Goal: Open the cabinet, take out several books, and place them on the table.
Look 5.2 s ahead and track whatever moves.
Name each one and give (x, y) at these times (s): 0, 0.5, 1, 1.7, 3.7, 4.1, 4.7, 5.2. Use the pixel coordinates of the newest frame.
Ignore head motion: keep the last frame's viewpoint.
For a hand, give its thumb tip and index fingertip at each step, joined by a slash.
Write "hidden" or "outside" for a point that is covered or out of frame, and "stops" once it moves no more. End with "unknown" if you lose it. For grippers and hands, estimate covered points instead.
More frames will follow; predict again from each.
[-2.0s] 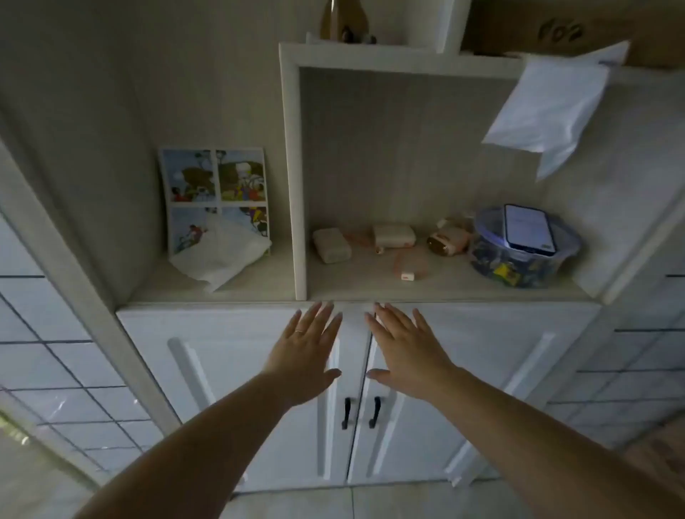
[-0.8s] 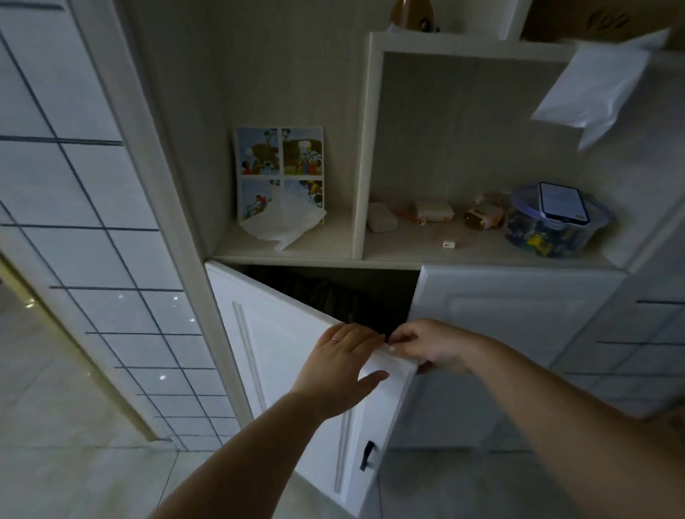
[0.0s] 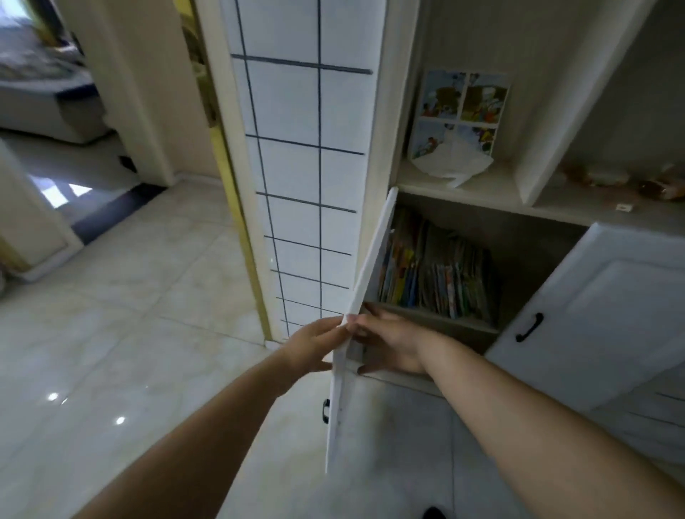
white cabinet door with black handle: (353, 310) (320, 331) (335, 335) (417, 296) stops
book stack with green bear cover: (471, 284) (471, 284) (471, 284) (471, 284) (482, 272) (483, 279) (463, 304) (474, 335)
left hand: (359, 320)/(364, 326) (295, 304)/(300, 319) (358, 272)/(357, 250) (499, 281)/(484, 265) (496, 291)/(468, 269) (491, 292)/(468, 276) (453, 286)/(442, 277) (455, 299)/(452, 296)
right hand: (342, 321)/(346, 311) (289, 299)/(307, 295) (366, 272)/(370, 268) (506, 285)/(503, 276) unknown

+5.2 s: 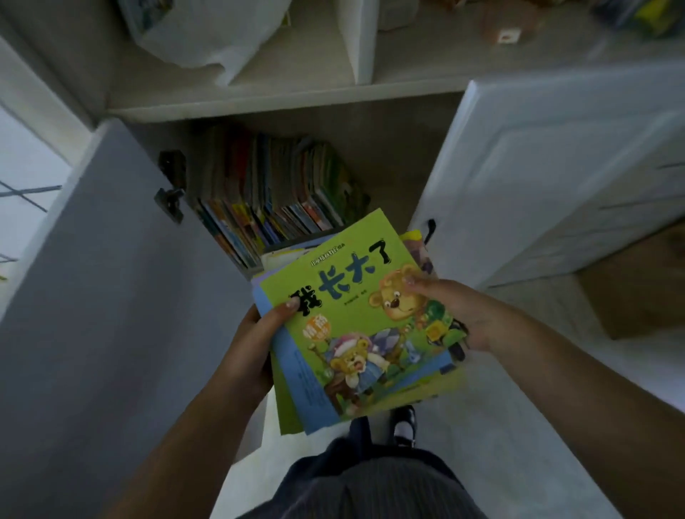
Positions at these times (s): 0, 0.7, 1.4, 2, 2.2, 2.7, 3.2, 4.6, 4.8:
book stack with green bear cover: (351, 321) outside hidden hidden hidden hidden hidden hidden hidden
left hand: (297, 299)/(300, 285) (643, 507)/(628, 484) unknown
right hand: (401, 282)/(389, 290) outside unknown

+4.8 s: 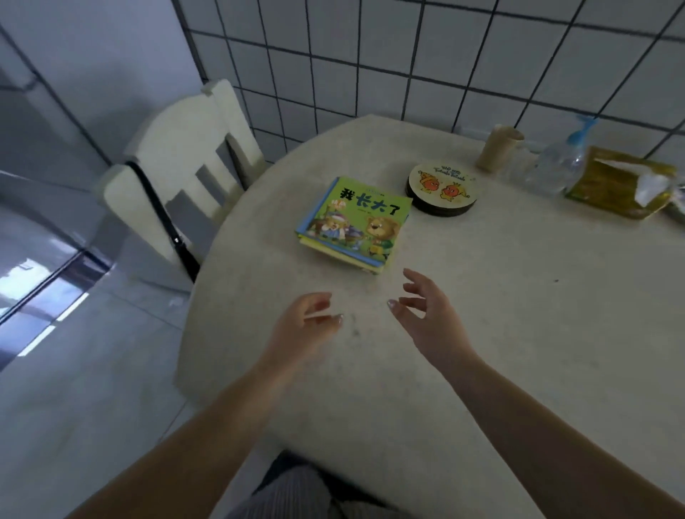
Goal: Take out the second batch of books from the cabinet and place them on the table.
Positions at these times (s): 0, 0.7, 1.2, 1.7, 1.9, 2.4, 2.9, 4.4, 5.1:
left hand: (338, 318)/(331, 298) outside unknown
right hand: (389, 300)/(402, 268) outside unknown

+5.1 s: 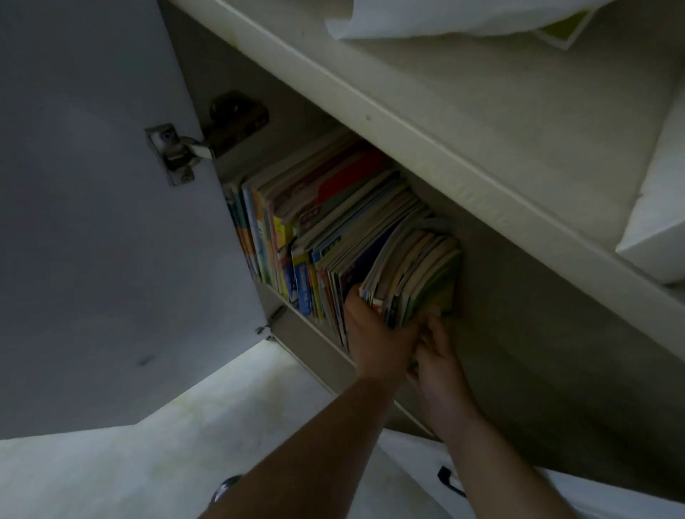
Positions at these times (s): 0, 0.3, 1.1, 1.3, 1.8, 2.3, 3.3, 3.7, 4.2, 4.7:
book stack with green umbrella-girl cover: (409, 278) (408, 280) (367, 380) (336, 449) outside hidden hidden hidden hidden hidden
left hand: (425, 315)/(370, 283) (423, 311)/(366, 284) (330, 358)/(287, 290) (274, 423)/(266, 316) outside unknown
right hand: (407, 338)/(412, 312) (409, 341)/(409, 316) (430, 343)/(439, 319) (417, 395)/(400, 364) outside unknown

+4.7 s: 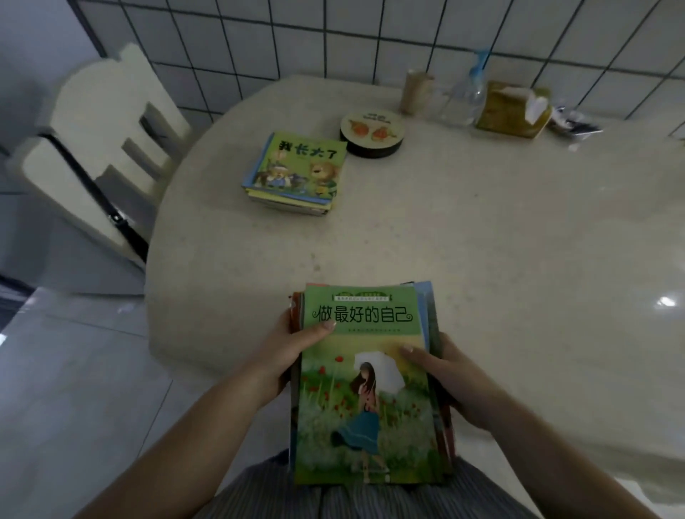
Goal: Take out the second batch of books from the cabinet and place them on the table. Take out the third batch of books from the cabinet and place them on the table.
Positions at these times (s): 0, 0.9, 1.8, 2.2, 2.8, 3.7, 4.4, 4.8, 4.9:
book stack with green umbrella-girl cover: (369, 382) (410, 209) (409, 206) (424, 190) (424, 190) hidden hidden hidden hidden
left hand: (335, 324)/(329, 308) (404, 163)/(400, 163) (406, 163)/(383, 162) (390, 164)/(373, 157) (263, 304)/(244, 291) unknown
right hand: (399, 346)/(405, 334) (440, 181)/(436, 189) (441, 175)/(462, 179) (435, 172)/(442, 153) (289, 283)/(289, 255) unknown

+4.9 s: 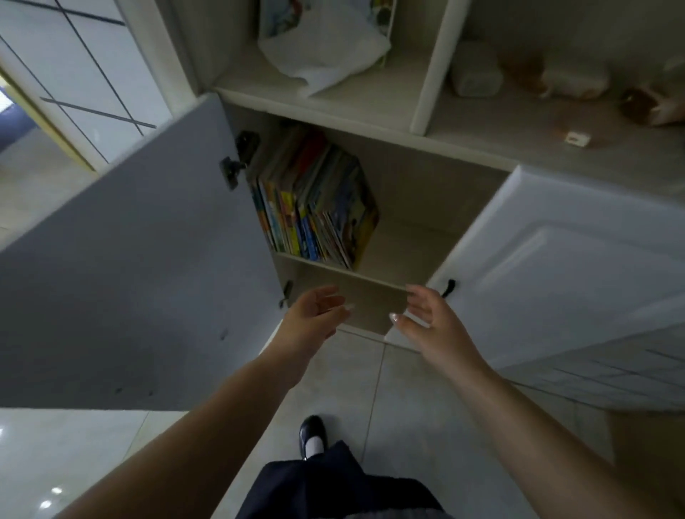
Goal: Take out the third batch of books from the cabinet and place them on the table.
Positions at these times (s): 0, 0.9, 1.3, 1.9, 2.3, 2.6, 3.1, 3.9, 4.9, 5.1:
book stack with blue and yellow Fish! cover: (342, 211) (342, 211) (339, 205) (343, 202) (343, 207) (351, 265) (351, 326) (378, 375) outside outside
left hand: (352, 307)/(340, 288) (334, 230)/(314, 204) (331, 237)/(317, 215) (352, 223)/(323, 210) (348, 215)/(325, 213) (343, 227)/(332, 218) (311, 265)/(315, 255) (358, 283)/(374, 290) outside unknown
right hand: (389, 311)/(403, 278) (327, 235)/(334, 208) (331, 237)/(333, 213) (347, 243)/(340, 217) (338, 237)/(337, 219) (362, 250)/(367, 228) (384, 282)/(391, 282) (443, 368)/(434, 355) unknown

